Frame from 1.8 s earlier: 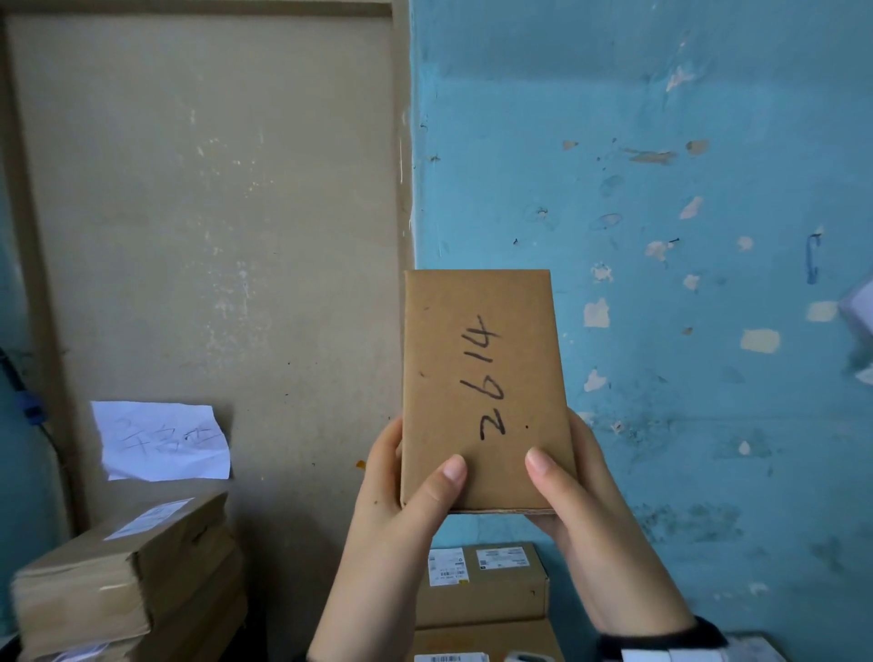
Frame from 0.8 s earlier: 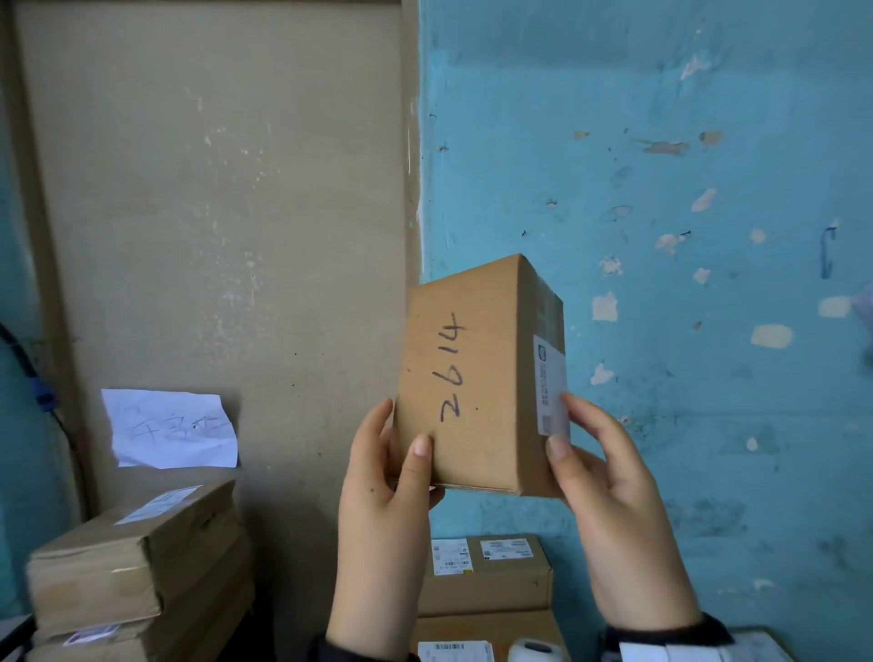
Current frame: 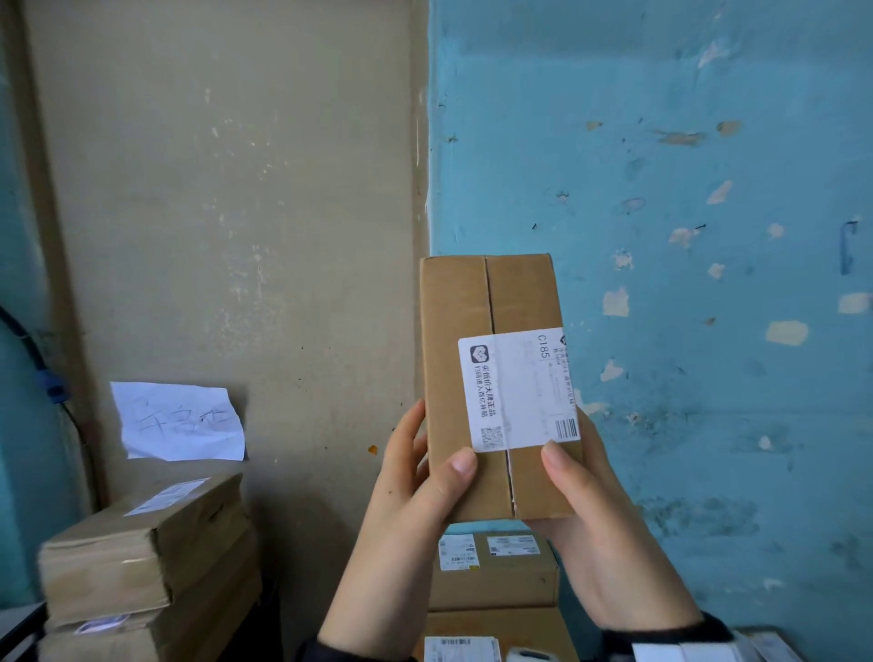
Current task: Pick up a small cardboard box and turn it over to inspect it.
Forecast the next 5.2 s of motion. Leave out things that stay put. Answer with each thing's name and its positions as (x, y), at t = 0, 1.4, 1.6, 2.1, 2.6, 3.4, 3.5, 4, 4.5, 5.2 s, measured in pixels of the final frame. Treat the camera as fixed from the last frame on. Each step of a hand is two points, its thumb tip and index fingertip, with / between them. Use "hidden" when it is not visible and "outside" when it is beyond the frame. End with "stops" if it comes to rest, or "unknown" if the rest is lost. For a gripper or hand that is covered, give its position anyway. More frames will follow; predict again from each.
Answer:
small cardboard box marked 2614: (498, 386) (493, 446) (479, 429) (487, 428) (501, 399) (501, 399) (500, 402) (507, 447) (485, 466) (466, 476)
left hand: (484, 467)/(453, 400) (460, 467)/(438, 430) (485, 494)/(449, 434) (484, 498)/(442, 422) (486, 493)/(428, 397) (459, 475)/(435, 407) (476, 479)/(434, 409) (502, 520)/(446, 412) (466, 479)/(431, 425) (398, 496)/(428, 462)
right hand: (542, 475)/(523, 392) (563, 441)/(514, 447) (507, 493)/(508, 450) (506, 481)/(501, 437) (639, 467)/(538, 438) (539, 494)/(531, 411) (550, 492)/(533, 410) (540, 516)/(518, 434) (507, 512)/(509, 434) (487, 530)/(518, 430)

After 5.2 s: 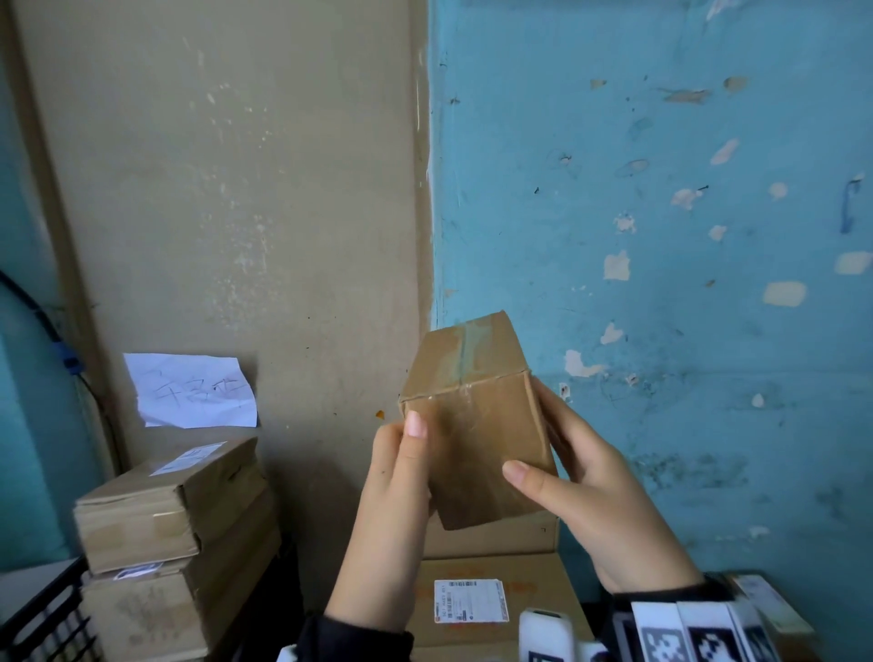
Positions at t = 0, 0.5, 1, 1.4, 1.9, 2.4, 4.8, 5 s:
small cardboard box marked 2614: (476, 416) (463, 408) (465, 391) (446, 394) (464, 385) (438, 412) outside (760, 641)
left hand: (417, 425)/(440, 406) (381, 446)/(407, 434) (379, 477)/(403, 415) (399, 449)/(397, 430) (384, 449)/(411, 432) (403, 486)/(378, 434) outside outside/(722, 645)
right hand: (495, 465)/(523, 377) (508, 423)/(498, 390) (504, 442)/(536, 376) (483, 436)/(493, 378) (537, 448)/(504, 390) (473, 457)/(473, 414) unknown

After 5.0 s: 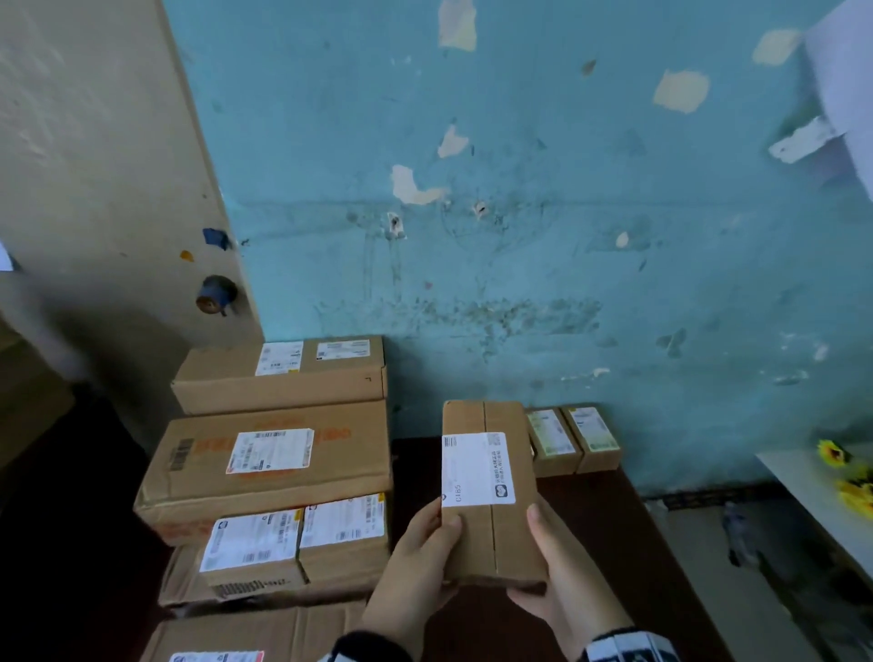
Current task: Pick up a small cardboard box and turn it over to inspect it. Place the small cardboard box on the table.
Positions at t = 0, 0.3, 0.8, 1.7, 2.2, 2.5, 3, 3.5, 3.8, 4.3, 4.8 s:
small cardboard box marked 2614: (490, 491) (480, 479) (470, 466) (450, 487) (445, 476) (441, 457) (441, 439) stops

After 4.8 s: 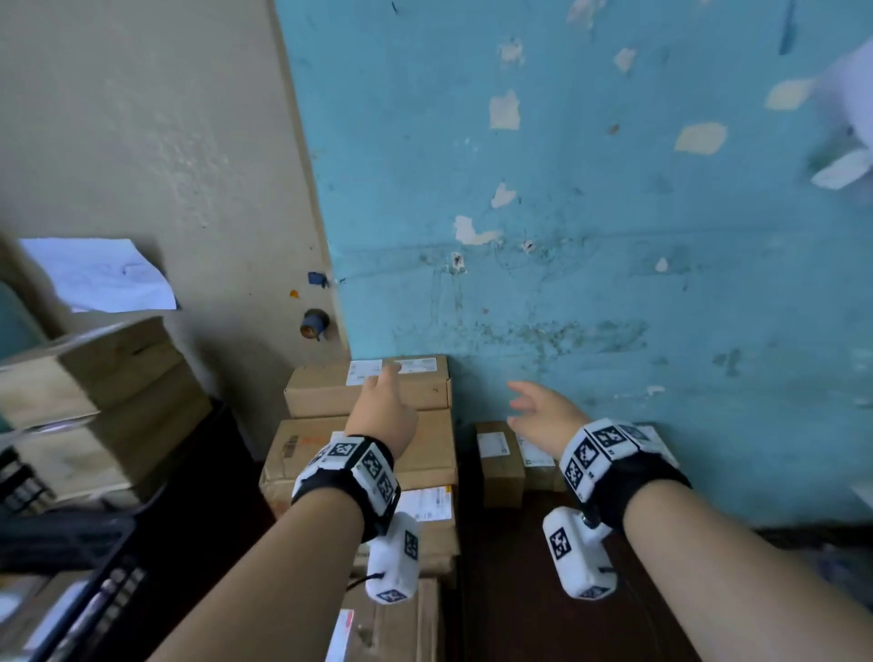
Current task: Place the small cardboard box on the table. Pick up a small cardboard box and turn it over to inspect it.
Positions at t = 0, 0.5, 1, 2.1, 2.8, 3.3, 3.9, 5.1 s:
small cardboard box with torn side: (423, 516) (423, 516) (423, 516) (423, 516) (423, 516) (310, 485) (287, 499) (247, 308)
left hand: (394, 406)/(397, 360) (282, 532)/(291, 473) (99, 527)/(114, 474) (238, 509)/(252, 474) (300, 529)/(321, 488) (316, 545)/(338, 497) (316, 552)/(319, 499) (243, 352)/(253, 302)
right hand: (510, 418)/(508, 382) (434, 538)/(441, 484) (244, 527)/(266, 477) (338, 501)/(353, 469) (345, 518)/(364, 498) (363, 521)/(369, 512) (348, 523)/(374, 520) (237, 359)/(317, 307)

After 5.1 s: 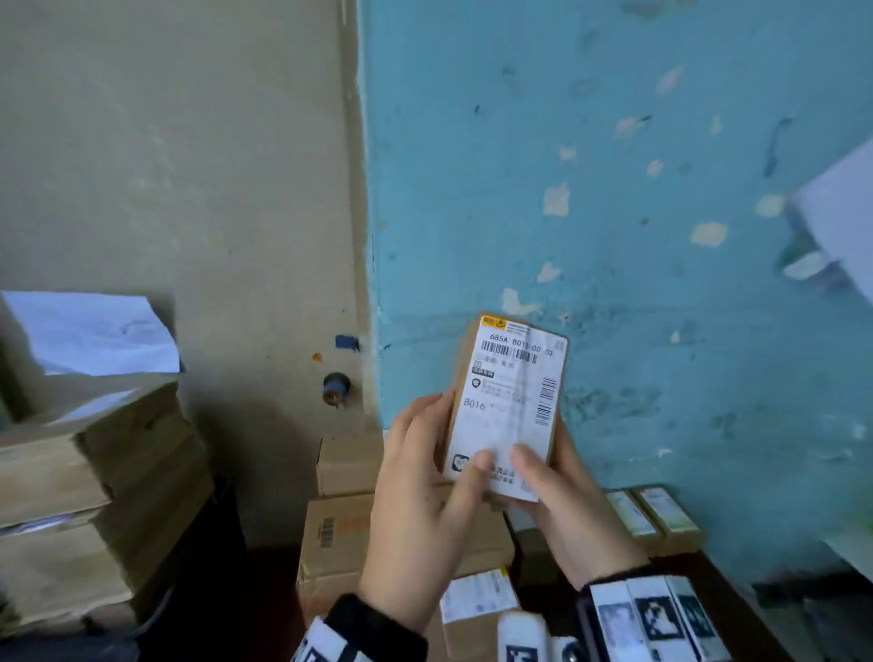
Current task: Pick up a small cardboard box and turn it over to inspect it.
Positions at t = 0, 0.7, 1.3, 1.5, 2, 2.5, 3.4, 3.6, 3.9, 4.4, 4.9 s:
small cardboard box with torn side: (503, 407) (629, 163) (608, 203) (618, 202) (596, 212) (609, 225) (388, 212) (359, 206) (352, 206) (356, 180) (310, 171)
left hand: (488, 451)/(472, 395) (633, 261)/(558, 117) (613, 267)/(561, 156) (612, 265)/(559, 153) (638, 265)/(526, 172) (626, 297)/(545, 210) (310, 267)/(299, 215) (287, 236)/(282, 216) (312, 265)/(308, 214) (302, 236)/(315, 200) (265, 196)/(266, 201)
right hand: (501, 462)/(501, 395) (654, 263)/(630, 144) (631, 273)/(620, 164) (795, 211)/(641, 149) (603, 316)/(706, 196) (693, 326)/(676, 193) (437, 309)/(471, 205) (374, 301)/(416, 217) (350, 283)/(389, 196) (356, 249)/(381, 185) (329, 242)/(376, 181)

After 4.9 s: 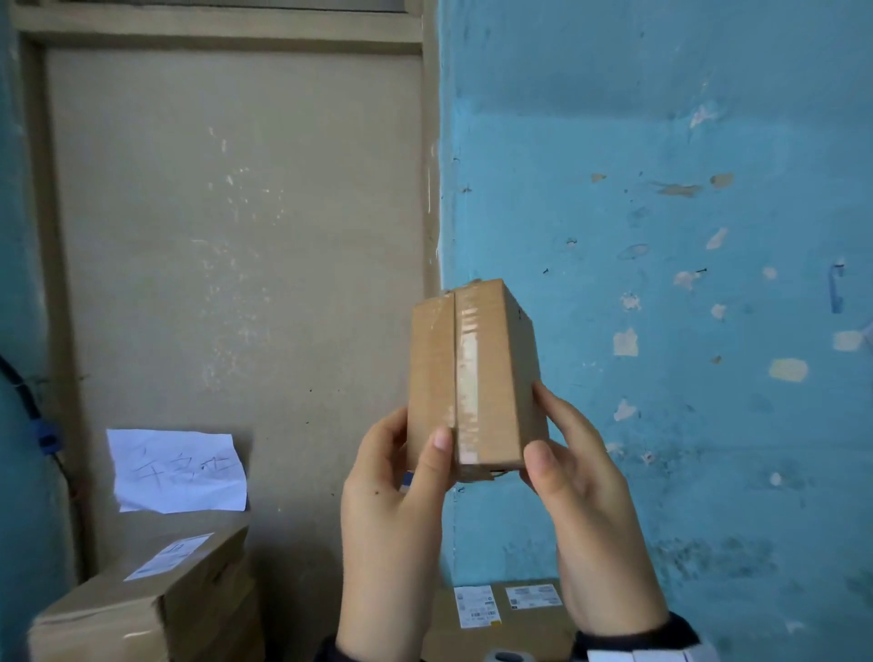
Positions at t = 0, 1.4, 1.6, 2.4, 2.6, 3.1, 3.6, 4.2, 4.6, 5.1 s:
small cardboard box with torn side: (475, 379) (489, 431) (498, 447) (472, 487) (475, 491) (467, 469) (439, 489) (478, 493) (464, 504) (437, 515)
left hand: (454, 416)/(435, 406) (454, 494)/(441, 438) (471, 504)/(444, 432) (439, 488)/(434, 471) (442, 515)/(440, 477) (453, 555)/(425, 475) (405, 531)/(412, 535) (462, 548)/(432, 470) (423, 519)/(420, 492) (375, 543)/(393, 502)
right hand: (526, 468)/(532, 386) (526, 487)/(535, 414) (549, 488)/(534, 415) (510, 503)/(499, 460) (516, 506)/(499, 469) (585, 494)/(512, 468) (489, 544)/(491, 457) (532, 511)/(488, 489) (494, 513)/(482, 502) (474, 526)/(460, 499)

